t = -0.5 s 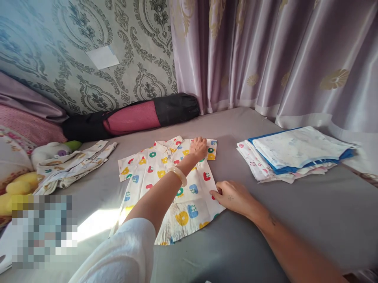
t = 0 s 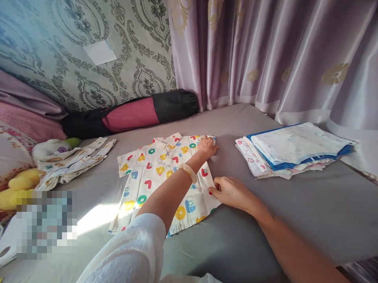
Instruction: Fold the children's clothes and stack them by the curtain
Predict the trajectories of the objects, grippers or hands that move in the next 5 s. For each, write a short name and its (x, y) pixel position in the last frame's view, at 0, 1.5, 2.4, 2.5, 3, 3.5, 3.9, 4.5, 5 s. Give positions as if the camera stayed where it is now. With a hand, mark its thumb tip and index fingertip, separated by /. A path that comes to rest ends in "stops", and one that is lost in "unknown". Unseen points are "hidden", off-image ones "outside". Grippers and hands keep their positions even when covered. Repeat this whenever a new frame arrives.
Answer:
left hand: (218, 147)/(213, 143) (173, 148)/(171, 150) (173, 153)/(173, 148) (172, 154)/(174, 149) (174, 156)/(174, 148) (173, 156)/(174, 146) (172, 154)/(173, 146) (176, 157)/(179, 146) (167, 148)/(172, 150)
right hand: (211, 189)/(218, 193) (204, 184)/(208, 189) (184, 177)/(185, 163) (184, 175)/(185, 160) (182, 152)/(185, 145) (181, 143)/(186, 137) (178, 153)/(185, 143) (184, 177)/(187, 163) (185, 162)/(186, 162)

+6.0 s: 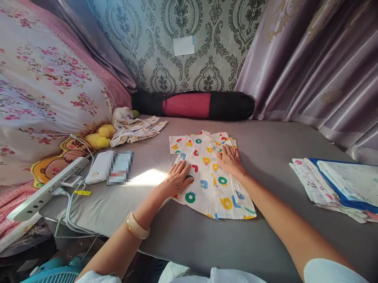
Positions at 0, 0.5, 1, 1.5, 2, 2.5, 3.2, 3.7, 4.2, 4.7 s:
white children's shirt with colorful letters: (207, 174) (208, 175) (206, 177) (207, 177) (208, 176) (208, 176) (208, 175) (208, 176) (212, 176) (218, 176)
left hand: (192, 178)/(192, 167) (173, 172)/(174, 169) (174, 172)/(172, 173) (174, 172)/(172, 172) (173, 172)/(174, 171) (173, 170)/(173, 169) (175, 170)/(171, 173) (177, 167)/(174, 168) (181, 165)/(185, 168) unknown
right hand: (218, 153)/(222, 147) (216, 152)/(217, 146) (190, 153)/(193, 145) (188, 144)/(191, 139) (182, 139)/(188, 135) (172, 143)/(179, 139) (172, 147)/(170, 145) (185, 140)/(182, 137) (201, 140)/(200, 137) (212, 149)/(212, 147)

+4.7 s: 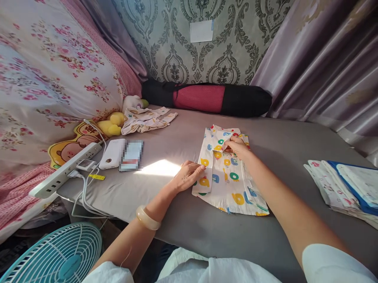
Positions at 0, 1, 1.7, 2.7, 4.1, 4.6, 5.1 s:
right hand: (223, 145)/(224, 142) (221, 145)/(225, 140) (222, 146)/(216, 143) (214, 141)/(211, 136) (208, 130)/(211, 126) (207, 138)/(211, 132) (215, 136)/(217, 131)

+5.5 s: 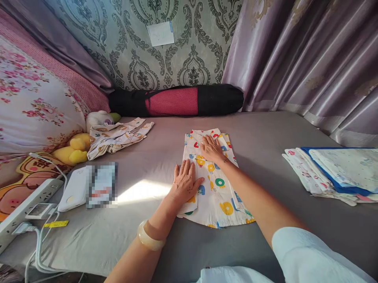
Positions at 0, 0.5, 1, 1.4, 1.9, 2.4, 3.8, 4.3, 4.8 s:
white children's shirt with colorful letters: (213, 178) (214, 179) (214, 179) (214, 179) (213, 178) (212, 175) (212, 178) (212, 178) (211, 167)
left hand: (203, 179)/(195, 165) (202, 179)/(195, 165) (202, 179)/(194, 164) (203, 178)/(194, 164) (202, 178)/(195, 165) (202, 177)/(195, 164) (203, 224)/(204, 204) (181, 210)/(193, 200) (182, 191)/(183, 192)
right hand: (202, 145)/(203, 138) (211, 139)/(214, 133) (209, 137)/(212, 131) (205, 136)/(207, 131) (209, 140)/(210, 133) (214, 150)/(214, 143) (228, 229)/(217, 209) (256, 215)/(237, 197) (250, 197)/(240, 188)

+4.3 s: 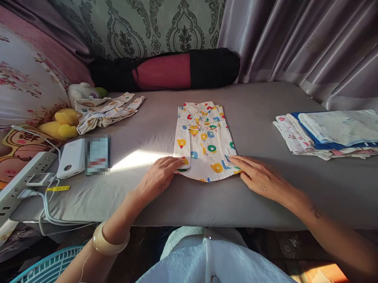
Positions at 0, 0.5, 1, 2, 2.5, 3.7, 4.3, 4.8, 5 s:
white children's shirt with colorful letters: (204, 142) (204, 133) (204, 131) (204, 130) (205, 131) (203, 131) (204, 130) stops
left hand: (175, 170)/(187, 162) (176, 155)/(178, 158) (177, 151)/(175, 147) (200, 155)/(200, 142) (197, 155)/(198, 143) (187, 148)/(185, 137) (199, 157)/(200, 157) (199, 152)/(200, 154) (194, 154)/(199, 148)
right hand: (244, 171)/(227, 158) (239, 157)/(231, 152) (237, 151)/(234, 148) (204, 162)/(200, 149) (208, 160)/(203, 148) (224, 149)/(223, 135) (212, 161)/(205, 149) (211, 157)/(204, 147) (220, 151)/(207, 145)

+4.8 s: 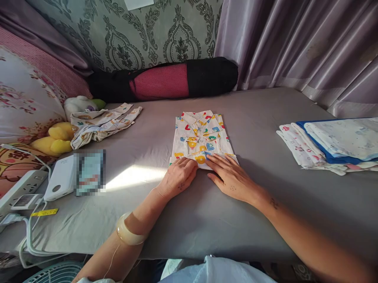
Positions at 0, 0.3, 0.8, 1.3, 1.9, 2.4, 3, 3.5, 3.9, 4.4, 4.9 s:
white children's shirt with colorful letters: (202, 141) (202, 141) (202, 138) (206, 153) (202, 141) stops
left hand: (196, 168)/(197, 169) (191, 170)/(197, 163) (175, 163)/(184, 157) (178, 165)/(175, 168) (178, 133)/(176, 138) (177, 136)/(175, 132) (197, 137)/(194, 129) (199, 139)/(198, 131) (197, 137)/(190, 130) (188, 136)/(182, 130) (199, 145)/(194, 137)
right hand: (210, 173)/(203, 162) (220, 166)/(206, 159) (241, 161)/(222, 153) (239, 165)/(234, 167) (225, 132)/(226, 136) (226, 132)/(226, 131) (205, 135)/(201, 127) (203, 139)/(201, 130) (205, 136)/(208, 128) (215, 134)/(222, 128) (202, 143)/(201, 132)

